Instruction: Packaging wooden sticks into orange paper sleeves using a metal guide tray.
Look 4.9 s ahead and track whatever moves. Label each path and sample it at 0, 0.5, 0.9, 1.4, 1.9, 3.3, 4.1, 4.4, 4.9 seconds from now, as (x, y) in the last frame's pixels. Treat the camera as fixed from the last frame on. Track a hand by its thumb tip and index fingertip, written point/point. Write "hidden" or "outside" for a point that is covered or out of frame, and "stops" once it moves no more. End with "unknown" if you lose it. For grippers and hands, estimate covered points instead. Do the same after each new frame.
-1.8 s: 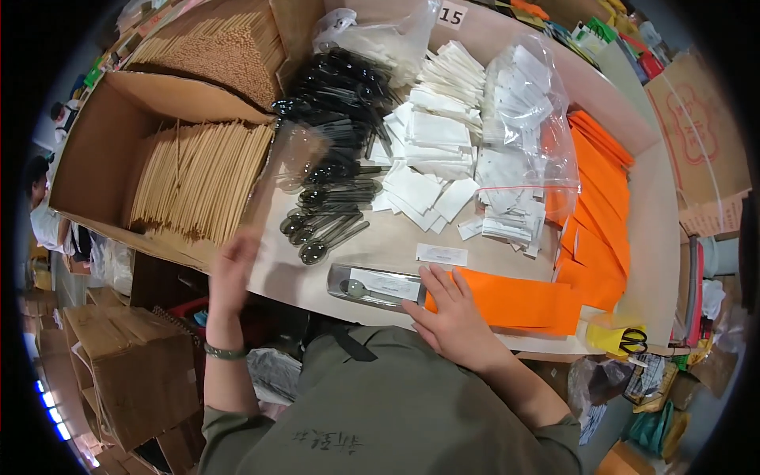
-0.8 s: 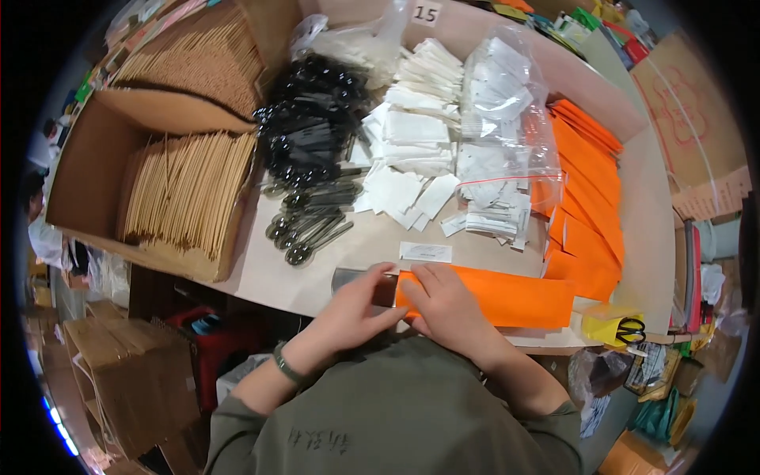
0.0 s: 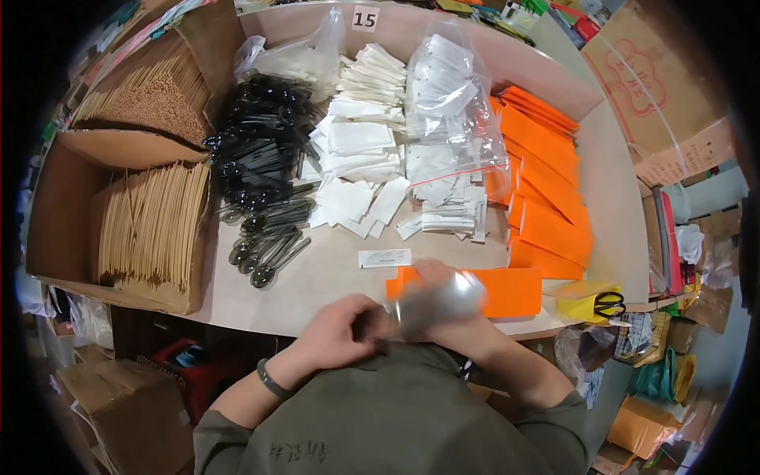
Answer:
metal guide tray: (430, 303) (355, 306) (335, 311) (335, 311) (342, 297) (321, 301) stops
orange paper sleeve: (489, 292) (465, 294) (443, 298) stops
pair of wooden sticks: hidden hidden hidden hidden hidden hidden hidden (156, 236) (321, 292)
small white packet: (385, 258) (385, 258) (385, 265) (379, 260) (373, 234) (346, 288) (346, 288) (346, 288) hidden
left hand: (375, 347)/(376, 310) (332, 324)/(339, 281) (232, 274)/(292, 232) (241, 286)/(273, 247) (331, 293)/(324, 288) (331, 306)/(326, 294) (187, 256)/(187, 254) (154, 247)/(153, 242) (273, 296)/(269, 292)
right hand: (405, 319)/(410, 293) (384, 298)/(395, 298) (400, 258)/(404, 249) (396, 257)/(401, 251) (385, 235)/(381, 224) (363, 324)/(349, 303) (373, 321)/(360, 304) stops

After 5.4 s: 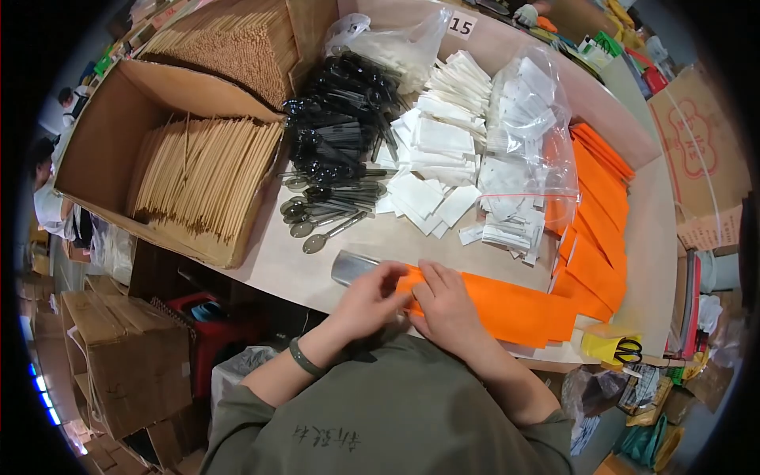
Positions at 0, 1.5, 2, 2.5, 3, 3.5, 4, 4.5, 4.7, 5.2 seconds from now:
metal guide tray: (362, 272) (394, 304) (382, 294) (370, 289) stops
orange paper sleeve: (487, 309) (596, 265) hidden hidden hidden hidden hidden hidden hidden hidden
orange paper sleeve: hidden (502, 304) (483, 303) (483, 303) (483, 303) (492, 300) (493, 300) (493, 300) (493, 300) (480, 309)
pair of wooden sticks: hidden hidden hidden hidden hidden hidden hidden hidden (319, 216) (371, 273)
dark plastic spoon: hidden hidden hidden hidden (327, 213) (367, 292) (370, 291) stops
white napkin with packet: hidden hidden hidden (427, 198) (365, 290) (382, 287) stops
left hand: (409, 301)/(405, 273) (350, 319)/(365, 280) (351, 287)/(351, 258) (330, 222)/(331, 211) (330, 223)/(325, 218) (358, 297)/(361, 288) (241, 208)/(233, 207) (209, 204)/(209, 198) (265, 244)/(272, 239) (356, 275)/(344, 259)
right hand: (414, 313)/(418, 288) (424, 303)/(430, 304) (504, 217)/(514, 218) (432, 204)/(440, 205) (395, 304)/(400, 300) (415, 317)/(423, 290) (410, 315)/(400, 300) (406, 318)/(390, 300) (412, 312)/(395, 294) (404, 316)/(401, 288)

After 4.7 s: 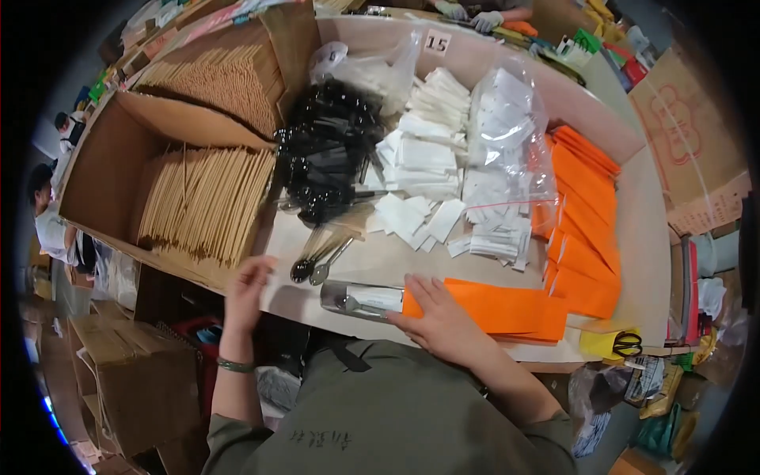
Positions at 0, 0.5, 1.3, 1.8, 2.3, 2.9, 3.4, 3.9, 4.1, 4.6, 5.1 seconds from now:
metal guide tray: (366, 302) (366, 302) (418, 267) (401, 275) (388, 310) (365, 305) stops
orange paper sleeve: (481, 306) (472, 321) (589, 283) (589, 283) (589, 283) hidden hidden hidden hidden hidden hidden
orange paper sleeve: hidden hidden (497, 316) (507, 316) (485, 310) (474, 314) stops
pair of wooden sticks: (315, 243) (366, 294) hidden hidden hidden hidden hidden hidden hidden hidden hidden
dark plastic spoon: hidden hidden hidden hidden hidden hidden (345, 239) (312, 251) (341, 279) (391, 311) (371, 303)
white napkin with packet: hidden hidden hidden hidden hidden (425, 233) (421, 222) (378, 291) (377, 307) (381, 300) (381, 300)
left hand: (265, 271)/(271, 266) (352, 296)/(340, 282) (379, 310)/(367, 287) (373, 311)/(361, 288) (374, 335)/(387, 281) (300, 275)/(299, 264) (337, 250)/(330, 247) (307, 263)/(310, 258) (327, 288)/(330, 279) (381, 310)/(373, 307) (240, 243)/(237, 240)
right hand: (407, 329)/(390, 312) (399, 332)/(395, 307) (505, 278)/(517, 261) (434, 318)/(456, 316) (412, 295)/(420, 293) (440, 245)/(443, 245) (434, 229)/(438, 223) (401, 290)/(402, 287) (402, 305)/(404, 303) (411, 323)/(407, 301) (411, 331)/(401, 312)

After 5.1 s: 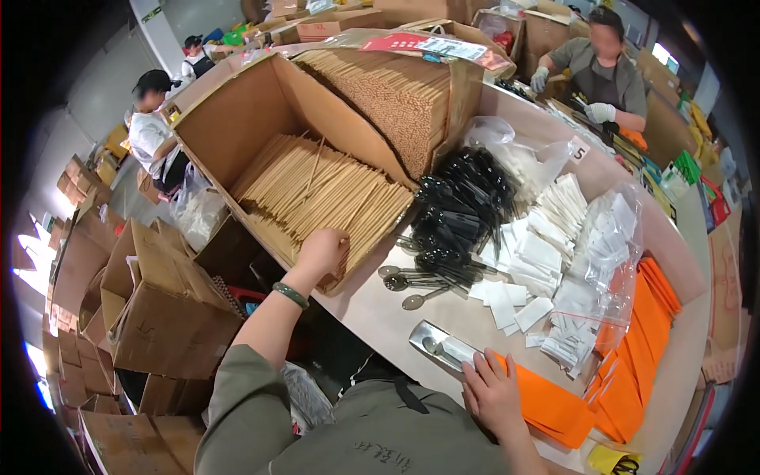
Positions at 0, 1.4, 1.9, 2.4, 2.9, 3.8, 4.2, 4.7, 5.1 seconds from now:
metal guide tray: (446, 350) (465, 354) (511, 358) (473, 362) (461, 361) (446, 354) stops
orange paper sleeve: (537, 398) (535, 400) (625, 393) (625, 393) (625, 393) hidden hidden hidden hidden
orange paper sleeve: hidden hidden (528, 398) (552, 410) (547, 409) (530, 402) stops
dark plastic spoon: (425, 297) (425, 297) (425, 297) (425, 297) (425, 297) (430, 293) (437, 293) (442, 298) (411, 289)
white napkin with packet: hidden hidden hidden hidden hidden hidden (503, 302) (506, 308) (449, 355)
left hand: (347, 245)/(344, 241) (452, 360)/(462, 311) (457, 397)/(465, 377) (424, 368)/(444, 341) (407, 355)/(438, 334) (403, 317)/(408, 297) (424, 310)/(422, 296) (426, 306)/(425, 297) (399, 301)/(400, 297)
right hand: (466, 389)/(467, 370) (473, 385)/(482, 361) (537, 408)/(549, 390) (503, 381)/(508, 391) (501, 379)/(505, 381) (557, 360)/(566, 353) (495, 319)/(502, 314) (505, 320)/(514, 317) (466, 364)/(473, 363)

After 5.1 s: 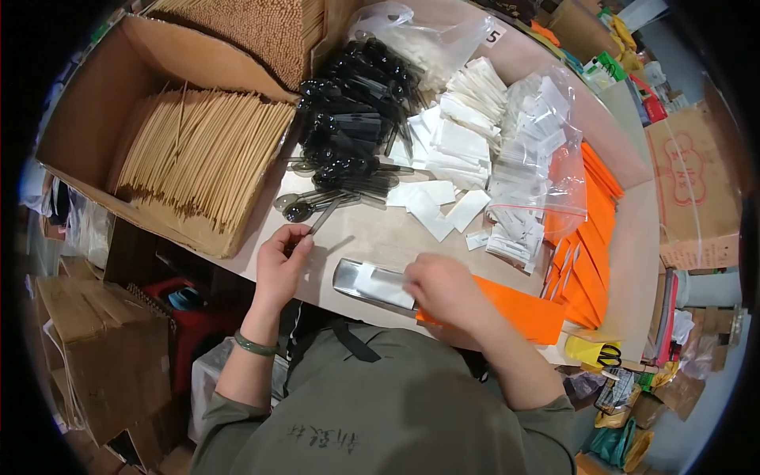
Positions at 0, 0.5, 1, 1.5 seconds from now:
dark plastic spoon: (318, 222) (360, 273) (383, 287) (383, 287)
left hand: (310, 239)/(309, 234) (345, 276)/(344, 272) (203, 166)/(197, 158) (215, 194)/(212, 189)
right hand: (408, 288)/(415, 284) (402, 304)/(408, 286) (380, 302)/(377, 281) (394, 327)/(389, 303)

